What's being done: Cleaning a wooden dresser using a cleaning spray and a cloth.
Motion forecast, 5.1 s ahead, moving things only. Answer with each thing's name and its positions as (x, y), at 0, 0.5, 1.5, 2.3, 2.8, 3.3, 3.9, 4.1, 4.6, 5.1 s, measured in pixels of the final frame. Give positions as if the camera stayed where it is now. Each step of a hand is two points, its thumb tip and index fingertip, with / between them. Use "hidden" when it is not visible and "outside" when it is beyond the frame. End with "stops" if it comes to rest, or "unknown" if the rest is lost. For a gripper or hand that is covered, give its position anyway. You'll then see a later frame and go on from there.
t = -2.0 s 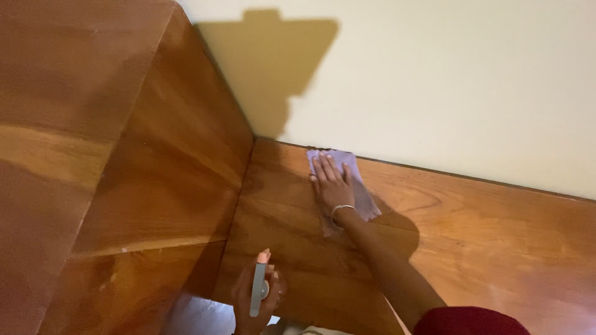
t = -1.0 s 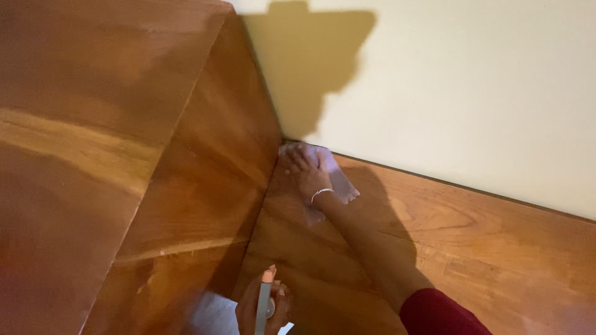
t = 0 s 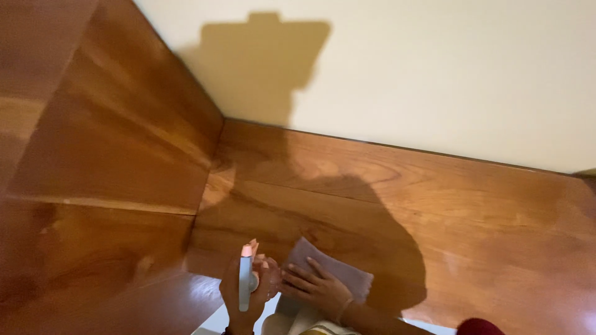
lilac cleaning cloth: (326, 275) (375, 281) (428, 236) (502, 234) (427, 256) (492, 201) (519, 211) (547, 206) (559, 211) (515, 279)
spray bottle with grey and pink trigger head: (253, 280) (298, 273) (352, 259) (382, 261) (382, 260) (378, 262) (382, 261) (379, 260) (375, 259) (407, 263)
left hand: (264, 266)/(253, 249) (310, 263)/(304, 244) (365, 254)/(365, 237) (391, 252)/(385, 232) (391, 250)/(386, 230) (387, 252)/(379, 232) (392, 251)/(382, 232) (389, 251)/(378, 230) (383, 252)/(371, 230) (416, 255)/(409, 235)
right hand: (303, 297)/(282, 283) (337, 304)/(330, 273) (395, 222)/(402, 200) (468, 213)/(477, 193) (395, 251)/(392, 226) (459, 184)/(465, 164) (496, 185)/(506, 168) (518, 179)/(526, 163) (533, 184)/(547, 171) (477, 262)/(483, 238)

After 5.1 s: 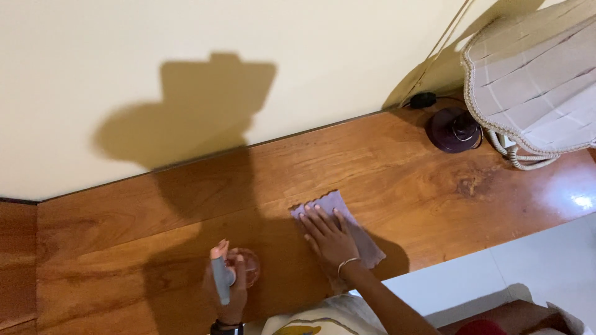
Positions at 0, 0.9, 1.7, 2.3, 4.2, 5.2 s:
lilac cleaning cloth: (337, 236) (376, 263) (444, 238) (430, 243) (318, 225) (306, 215)
spray bottle with grey and pink trigger head: (232, 273) (311, 283) (327, 289) (322, 286) (227, 287) (136, 323)
left hand: (240, 260)/(227, 244) (318, 287)/(313, 265) (339, 286)/(330, 271) (331, 285)/(328, 262) (238, 279)/(227, 265) (152, 309)/(140, 287)
right hand: (306, 236)/(303, 213) (350, 261)/(347, 240) (426, 229)/(432, 210) (422, 232)/(419, 220) (297, 224)/(288, 203) (279, 201)/(293, 183)

